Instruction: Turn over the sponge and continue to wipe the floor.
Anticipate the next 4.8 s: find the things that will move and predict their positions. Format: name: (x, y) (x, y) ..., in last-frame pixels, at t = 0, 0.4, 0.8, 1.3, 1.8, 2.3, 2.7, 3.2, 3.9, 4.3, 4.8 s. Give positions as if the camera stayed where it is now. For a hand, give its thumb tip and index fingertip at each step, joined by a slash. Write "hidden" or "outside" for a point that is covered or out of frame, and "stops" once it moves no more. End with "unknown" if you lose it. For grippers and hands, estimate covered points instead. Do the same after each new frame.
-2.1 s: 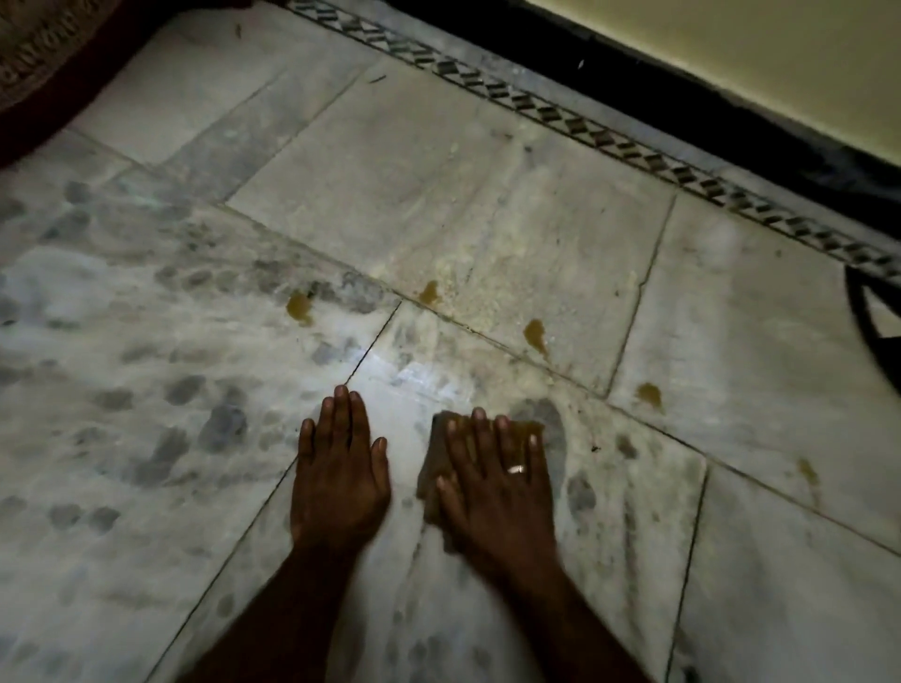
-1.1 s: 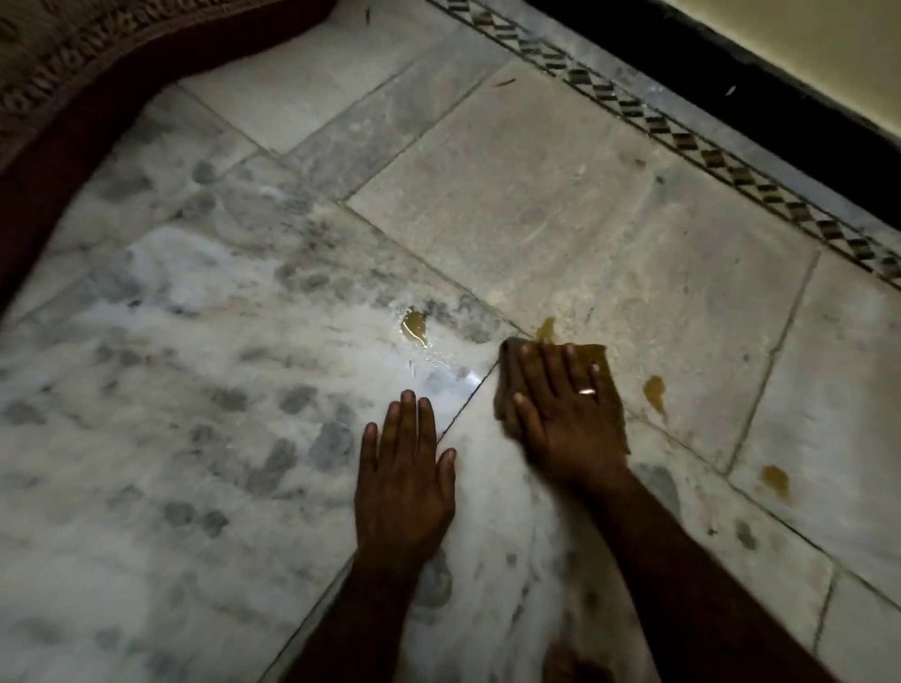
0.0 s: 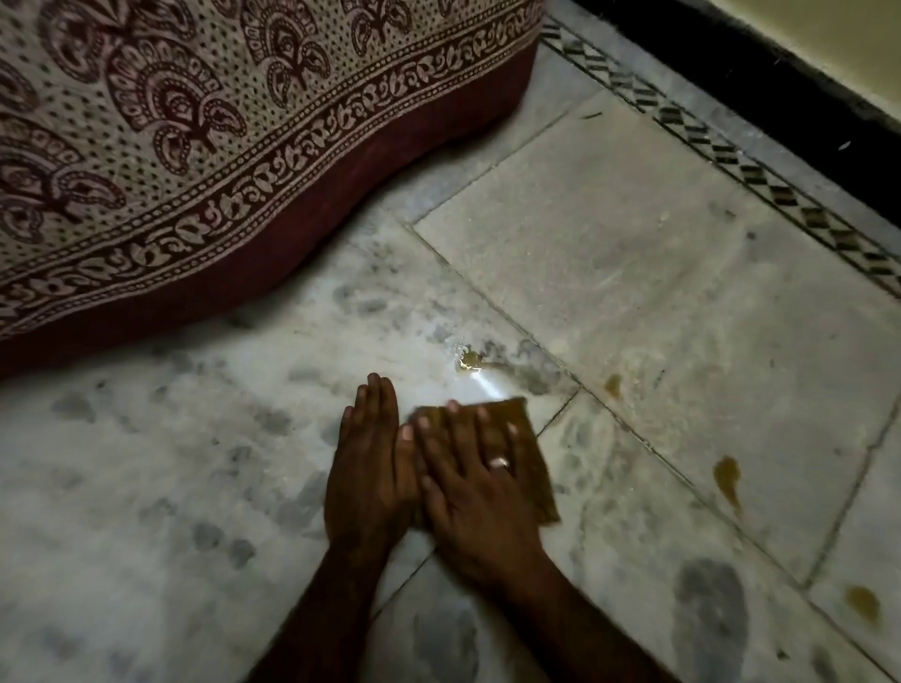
mustard-yellow patterned cleaning cloth (sponge): (483, 463) (513, 340) (503, 407) (635, 395) (618, 377) (694, 562) (780, 463) (759, 594) outside (871, 616) outside
left hand: (405, 423)/(381, 381) (406, 424)/(381, 383) (406, 426)/(380, 384) (409, 429)/(378, 387) (535, 436)/(510, 387) (581, 444)/(562, 390) (576, 442)/(561, 387) (578, 442)/(560, 386) (626, 533)/(596, 468) (749, 636)/(712, 557) outside/(799, 672)
right hand: (432, 477)/(432, 416) (477, 337)/(485, 290) (456, 406)/(474, 352) (603, 375)/(630, 336) (586, 364)/(602, 325) (651, 532)/(691, 493) (748, 444)/(770, 404) (709, 605)/(712, 534) outside/(838, 647) (822, 598)/(851, 546) outside

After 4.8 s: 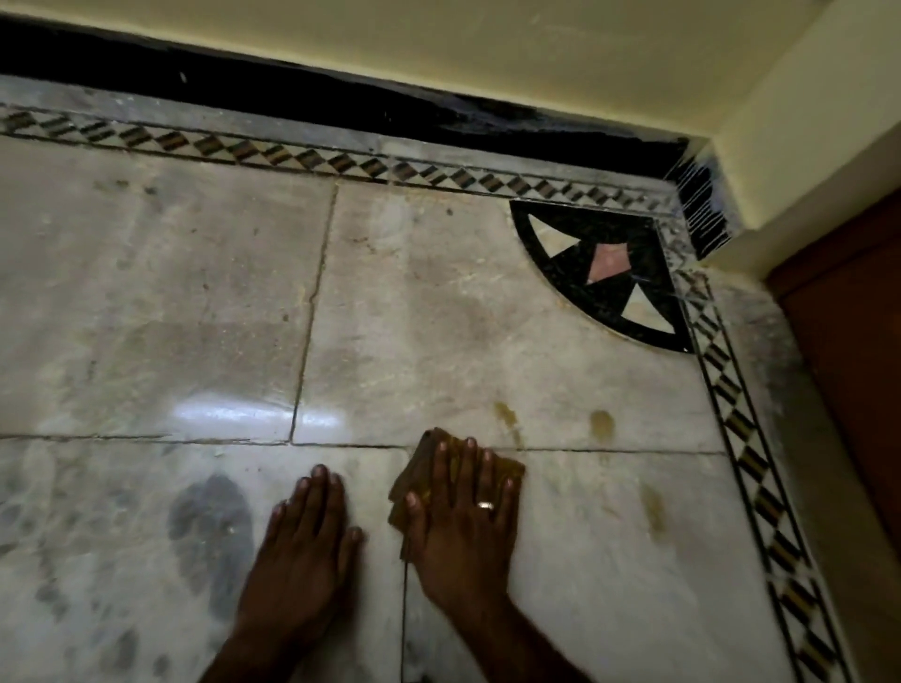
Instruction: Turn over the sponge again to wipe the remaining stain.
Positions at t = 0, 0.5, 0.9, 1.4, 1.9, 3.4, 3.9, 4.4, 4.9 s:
mustard-yellow patterned cleaning cloth (sponge): (453, 493) (457, 542) (456, 545) (449, 491) (438, 485) (399, 466) (429, 461) (428, 463) (388, 491)
left hand: (353, 528)/(333, 493) (439, 534)/(406, 523) (430, 496)/(420, 526) (367, 450)/(391, 461) (379, 436)/(414, 420) (301, 471)/(295, 391) (312, 451)/(293, 455) (349, 518)/(404, 421) (392, 493)/(399, 467)
right hand: (418, 501)/(448, 451) (531, 559)/(510, 517) (509, 564)/(490, 538) (517, 457)/(504, 472) (497, 414)/(478, 410) (517, 453)/(526, 402) (539, 424)/(542, 416) (522, 392)/(531, 383) (375, 570)/(382, 522)

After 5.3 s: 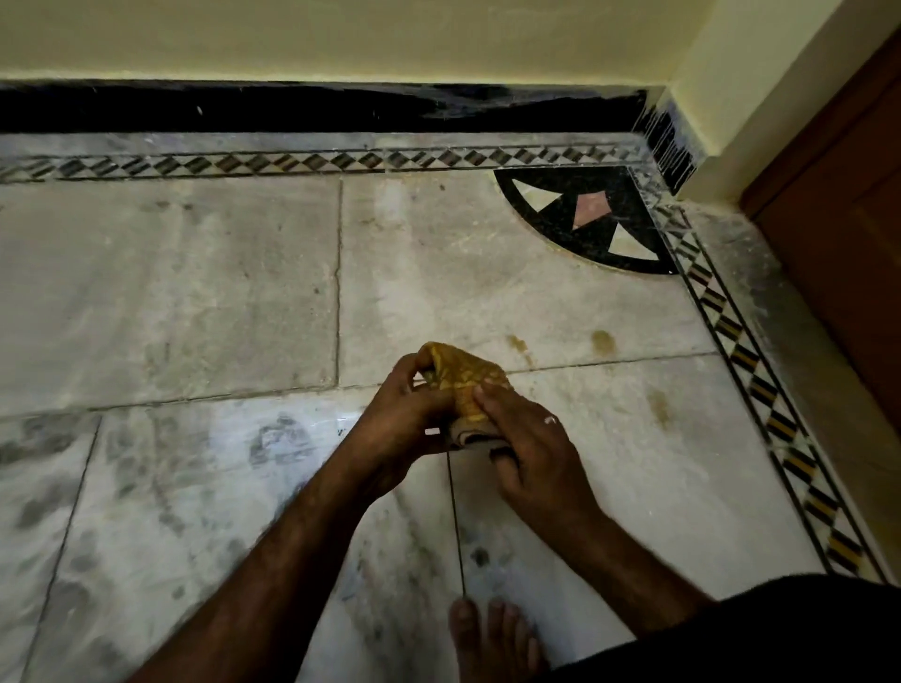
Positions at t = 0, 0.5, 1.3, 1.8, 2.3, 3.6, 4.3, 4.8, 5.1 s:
mustard-yellow patterned cleaning cloth (sponge): (462, 387) (451, 438) (459, 342) (432, 329) (514, 415) (591, 375) (628, 339) (604, 448) (624, 381)
left hand: (456, 400)/(456, 370) (387, 440)/(371, 410) (379, 427)/(352, 389) (380, 422)/(354, 385) (381, 422)/(357, 383) (455, 392)/(434, 355) (479, 376)/(460, 340) (488, 380)/(472, 341) (542, 404)/(532, 365)
right hand: (503, 443)/(483, 382) (439, 449)/(441, 408) (439, 345)/(441, 308) (408, 331)/(405, 297) (489, 418)/(501, 379) (571, 369)/(587, 337) (607, 335)/(624, 311) (577, 441)/(598, 405) (601, 373)/(619, 343)

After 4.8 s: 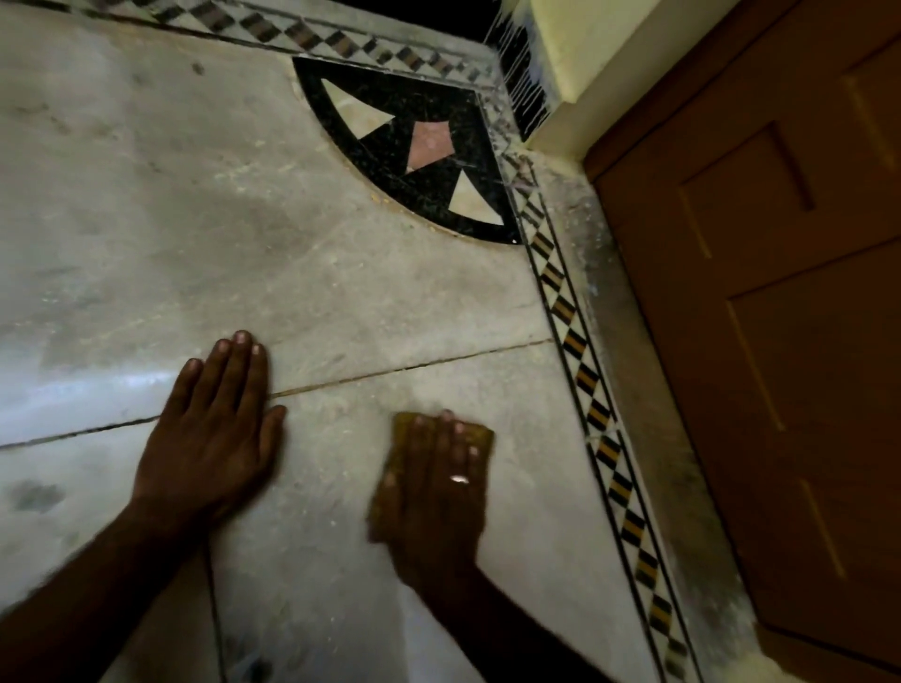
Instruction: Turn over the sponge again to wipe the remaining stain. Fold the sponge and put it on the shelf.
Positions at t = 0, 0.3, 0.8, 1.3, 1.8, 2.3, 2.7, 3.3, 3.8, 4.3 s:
mustard-yellow patterned cleaning cloth (sponge): (431, 479) (458, 385) (489, 524) (536, 359) (463, 569) (231, 415) (148, 441) (97, 452) (121, 449) (152, 465)
left hand: (275, 406)/(249, 345) (356, 431)/(345, 373) (399, 434)/(389, 380) (377, 445)/(372, 387) (340, 491)/(329, 430) (56, 516)/(26, 465) (87, 481)/(114, 501) outside/(12, 401) (33, 573)/(179, 456) (105, 496)/(162, 350)
right hand: (400, 472)/(427, 423) (433, 377)/(455, 335) (466, 514)/(501, 476) (498, 374)/(521, 339) (427, 568)/(456, 510) (169, 440)/(188, 365) (136, 545)/(148, 429) (126, 424)/(83, 406) (212, 192)/(177, 181) (364, 314)/(179, 378)

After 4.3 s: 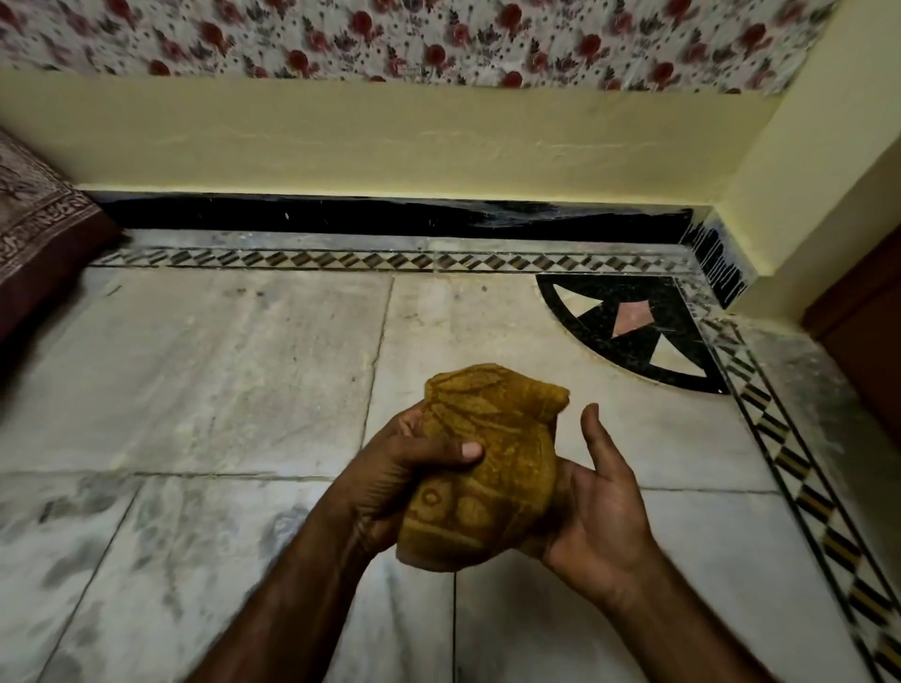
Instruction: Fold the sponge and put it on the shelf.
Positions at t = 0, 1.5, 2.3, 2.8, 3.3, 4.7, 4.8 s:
mustard-yellow patterned cleaning cloth (sponge): (481, 462) (467, 403) (444, 365) (453, 376) (471, 384) hidden hidden
left hand: (480, 454)/(498, 406) (459, 371)/(445, 331) (414, 336)/(440, 316) (439, 371)/(435, 328) (446, 402)/(430, 315) unknown
right hand: (585, 406)/(490, 430) (508, 354)/(503, 362) (481, 355)/(469, 342) (448, 411)/(434, 379) (494, 377)/(497, 356) unknown

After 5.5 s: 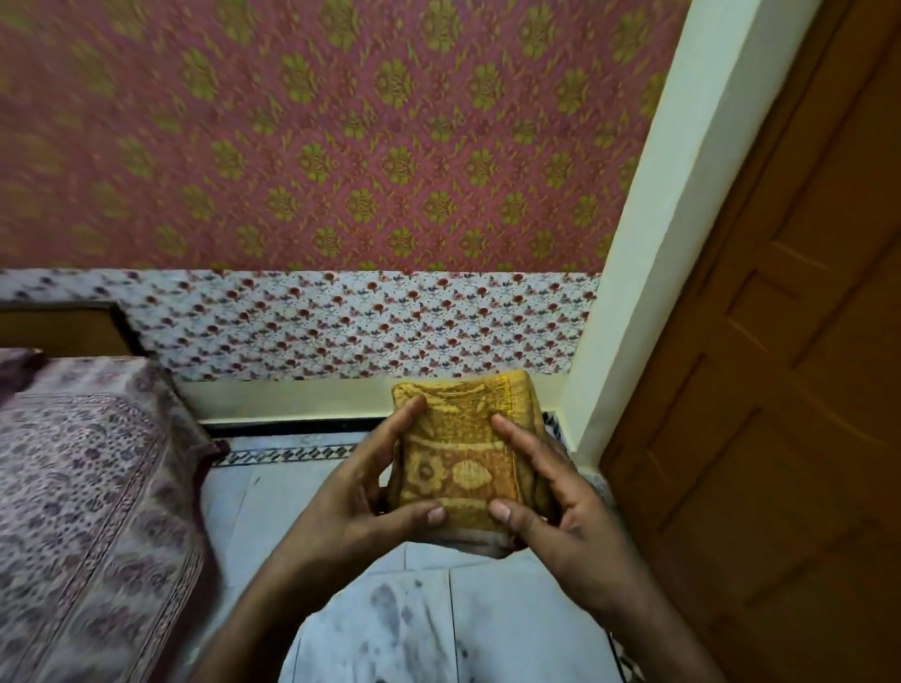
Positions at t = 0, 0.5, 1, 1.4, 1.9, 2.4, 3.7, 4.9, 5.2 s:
mustard-yellow patterned cleaning cloth (sponge): (465, 458) outside hidden hidden hidden hidden hidden hidden hidden
left hand: (447, 518)/(427, 405) outside unknown
right hand: (492, 499)/(492, 419) outside unknown

